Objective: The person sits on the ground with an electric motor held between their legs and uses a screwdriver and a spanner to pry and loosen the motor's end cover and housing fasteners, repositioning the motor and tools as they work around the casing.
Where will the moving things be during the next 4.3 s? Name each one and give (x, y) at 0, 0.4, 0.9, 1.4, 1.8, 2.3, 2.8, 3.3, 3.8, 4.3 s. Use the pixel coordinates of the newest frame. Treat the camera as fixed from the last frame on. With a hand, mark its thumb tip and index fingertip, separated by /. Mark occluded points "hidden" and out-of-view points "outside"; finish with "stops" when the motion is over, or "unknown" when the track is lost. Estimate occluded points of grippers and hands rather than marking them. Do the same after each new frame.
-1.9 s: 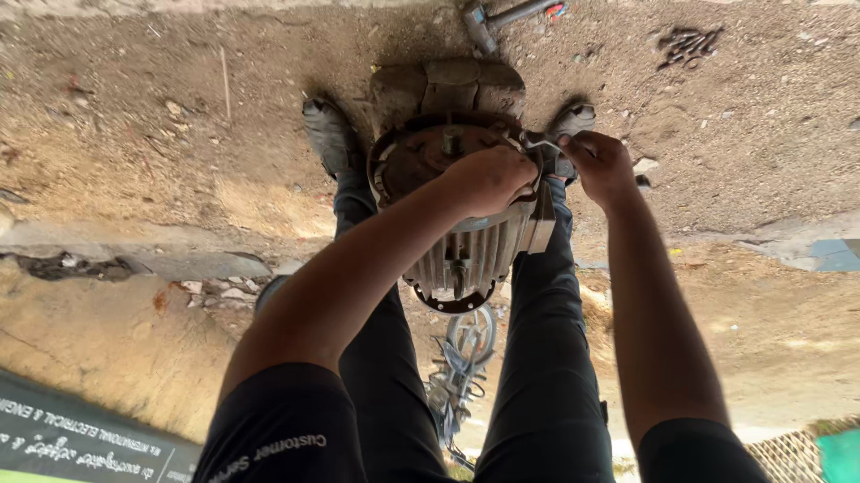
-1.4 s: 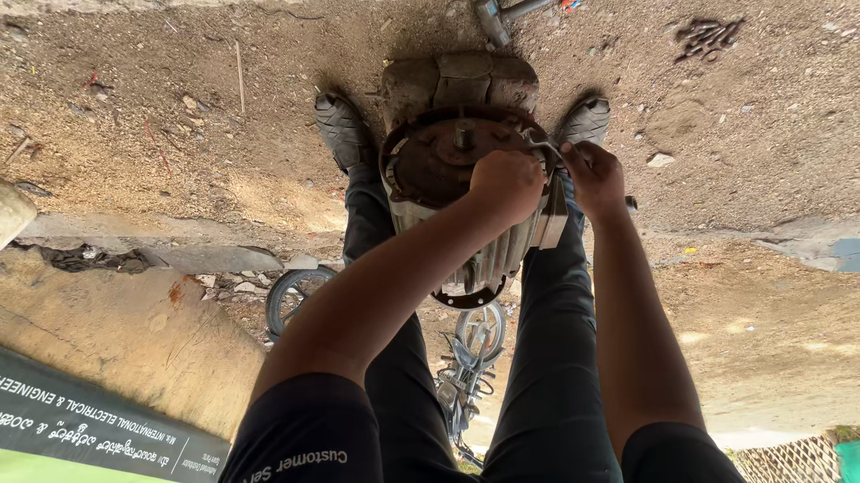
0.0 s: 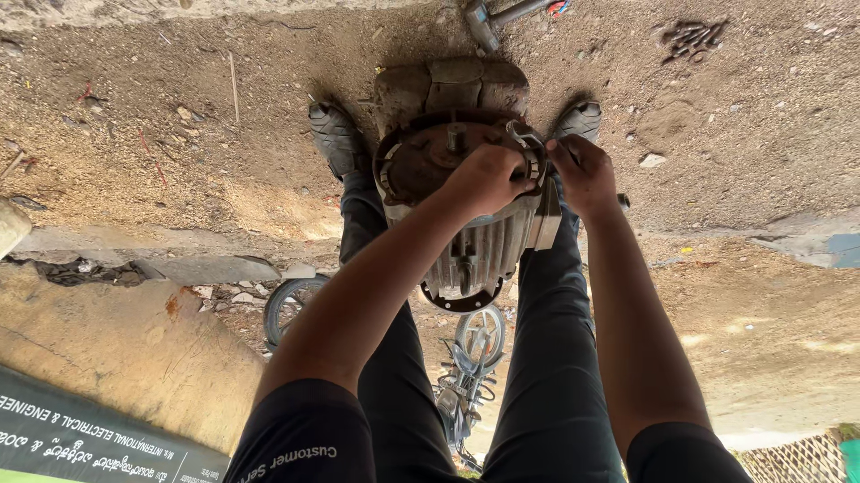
metal ring spanner: (548, 149) (550, 152) (535, 167) (557, 157) (557, 153) (544, 152) (532, 156) (545, 157) (534, 159) (542, 163)
left hand: (531, 186)/(518, 176) (520, 177)/(512, 161) (462, 183)/(450, 172) (464, 178)/(458, 172) (467, 163)/(455, 169) (461, 163)/(451, 169) (460, 164)/(450, 169) (463, 164)/(454, 171) (465, 166)/(456, 172) (421, 175)/(407, 168)
right hand: (551, 144)/(552, 158) (533, 168)/(544, 166) (529, 184)/(530, 167) (536, 179)/(549, 170) (530, 176)/(547, 166) (518, 181)/(531, 159) (518, 183)/(536, 166) (527, 182)/(532, 158) (526, 178)/(541, 167) (538, 187)/(558, 172)

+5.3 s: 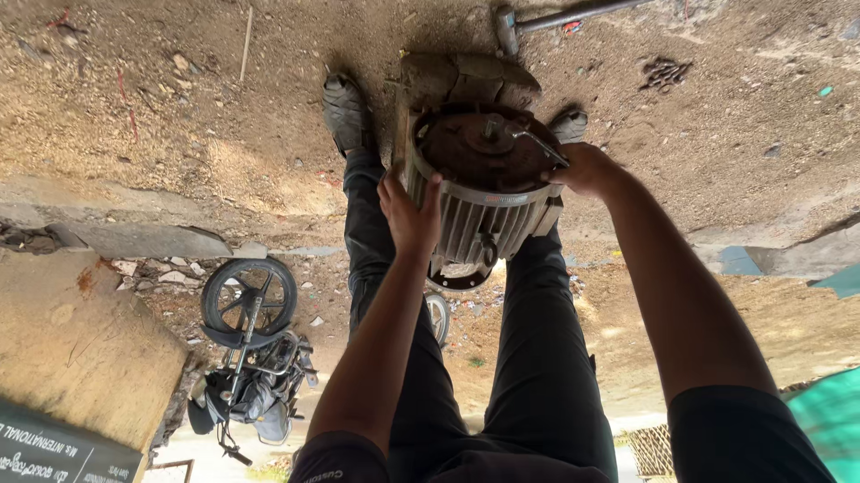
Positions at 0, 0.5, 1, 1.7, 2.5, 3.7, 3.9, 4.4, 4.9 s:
metal ring spanner: (554, 153) (550, 155) (556, 154) (540, 157) (618, 160) (583, 126) (594, 136) (591, 168) (454, 174)
left hand: (440, 176)/(399, 162) (509, 203)/(426, 139) (506, 204)/(431, 143) (500, 207)/(426, 147) (523, 199)/(486, 135) (528, 199)/(524, 176) (528, 199)/(523, 177) (527, 195)/(521, 177) (382, 175)/(369, 157)
right hand: (540, 178)/(549, 165) (535, 176)/(547, 159) (535, 175)/(541, 163) (529, 176)/(540, 163) (582, 148)/(587, 162) (532, 171)/(553, 157) (535, 173)/(552, 161) (613, 174)/(630, 167) (410, 175)/(422, 156)

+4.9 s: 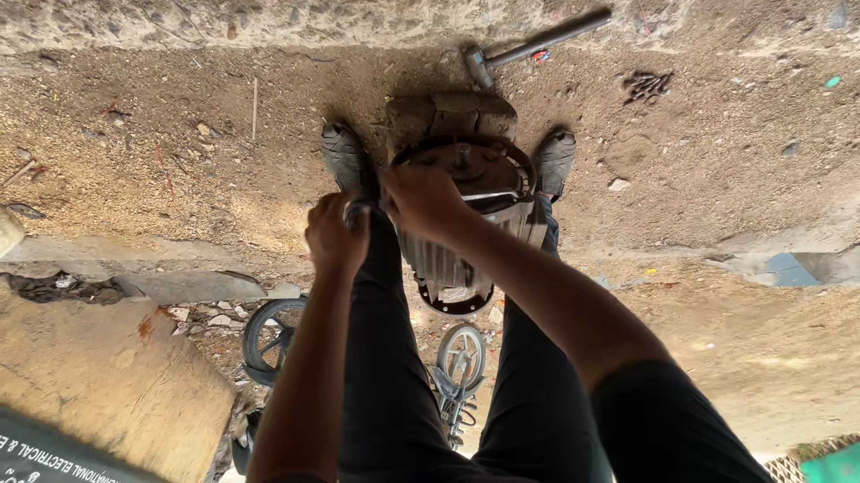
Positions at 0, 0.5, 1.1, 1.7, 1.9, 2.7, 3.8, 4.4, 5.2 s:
metal ring spanner: (437, 203) (458, 159) (477, 175) (539, 180) (566, 195) (543, 154) (595, 210) (516, 243) (495, 226)
left hand: (371, 209)/(359, 194) (432, 209)/(416, 196) (443, 176)/(434, 154) (545, 250)/(533, 216) (576, 274)/(572, 229) (515, 219)/(511, 190) (513, 228)/(512, 193) (485, 242)/(437, 174) (471, 231)/(430, 169)
right hand: (395, 207)/(404, 189) (406, 145)/(407, 117) (503, 190)/(503, 167) (547, 179)/(544, 165) (565, 191)/(563, 180) (508, 170)/(512, 158) (640, 242)/(635, 220) (496, 310)/(507, 307) (461, 258)/(443, 236)

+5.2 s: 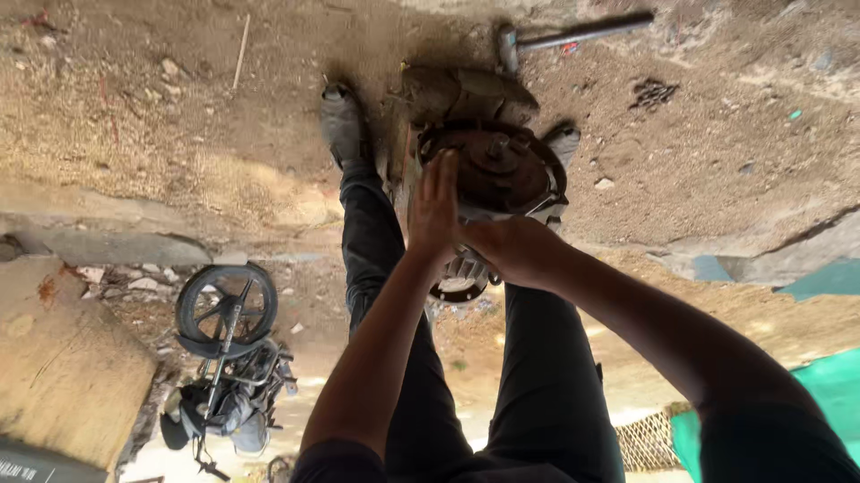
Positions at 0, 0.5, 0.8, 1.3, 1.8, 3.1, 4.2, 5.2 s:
metal ring spanner: (517, 221) (502, 160) (505, 170) (568, 181) (589, 163) (600, 198) (584, 240) (494, 139)
left hand: (485, 222)/(454, 153) (442, 200)/(420, 162) (483, 161)/(483, 124) (545, 241)/(540, 215) (538, 219)/(532, 175) (521, 224)/(524, 183) (523, 230)/(499, 166) (435, 189)/(410, 170)
right hand: (479, 250)/(461, 226) (461, 134)/(471, 117) (520, 192)/(517, 167) (561, 190)/(556, 178) (554, 170)/(565, 176) (631, 215)/(638, 200) (562, 294)/(592, 284) (442, 132)/(455, 102)

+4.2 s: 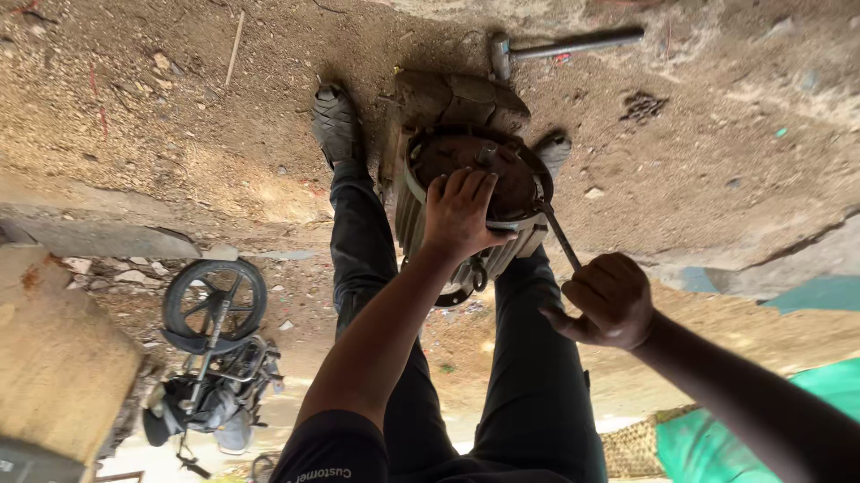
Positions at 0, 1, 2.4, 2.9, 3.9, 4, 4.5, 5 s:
metal ring spanner: (567, 250) (485, 146) (463, 139) (588, 232) (504, 217) (501, 217) (493, 210) (484, 167)
left hand: (510, 237)/(488, 173) (424, 194)/(400, 174) (435, 121)/(424, 119) (653, 291)/(673, 266) (487, 226)/(474, 206) (479, 223)/(466, 211) (462, 216)/(453, 204) (445, 127)/(436, 102)
right hand: (544, 302)/(573, 293) (433, 137)/(448, 108) (490, 148)/(500, 137) (547, 205)/(537, 185) (545, 210)/(532, 201) (541, 209)/(532, 199) (547, 205)/(540, 195) (535, 207)/(537, 190)

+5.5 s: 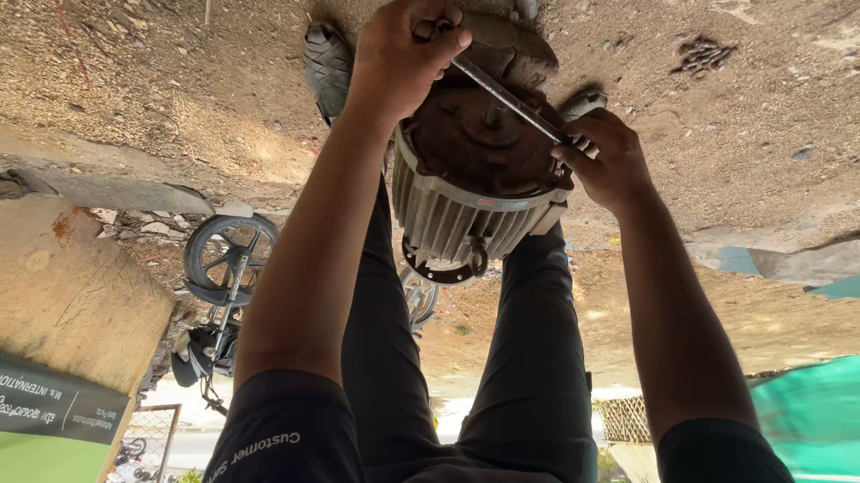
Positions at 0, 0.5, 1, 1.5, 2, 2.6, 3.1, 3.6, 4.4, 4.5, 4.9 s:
metal ring spanner: (503, 95) (545, 191) (553, 194) (512, 199) (476, 157) (496, 113) (494, 88) (548, 185) (523, 221) (522, 222) (528, 213)
left hand: (469, 37)/(455, 30) (548, 235)/(524, 212) (562, 239)/(533, 215) (485, 235)/(464, 211) (421, 143)/(414, 123) (460, 48)/(460, 30) (442, 31)/(438, 7) (562, 221)/(536, 194) (503, 281)/(483, 253) (500, 283)/(481, 253) (501, 277)/(487, 259)
right hand: (553, 154)/(561, 136) (565, 177)/(556, 158) (570, 181)/(556, 162) (558, 179)/(545, 168) (545, 174)/(542, 160) (549, 166)/(541, 142) (556, 144)/(547, 118) (568, 169)/(556, 151) (564, 180)/(553, 166) (564, 181)/(551, 167) (576, 188)/(554, 167)

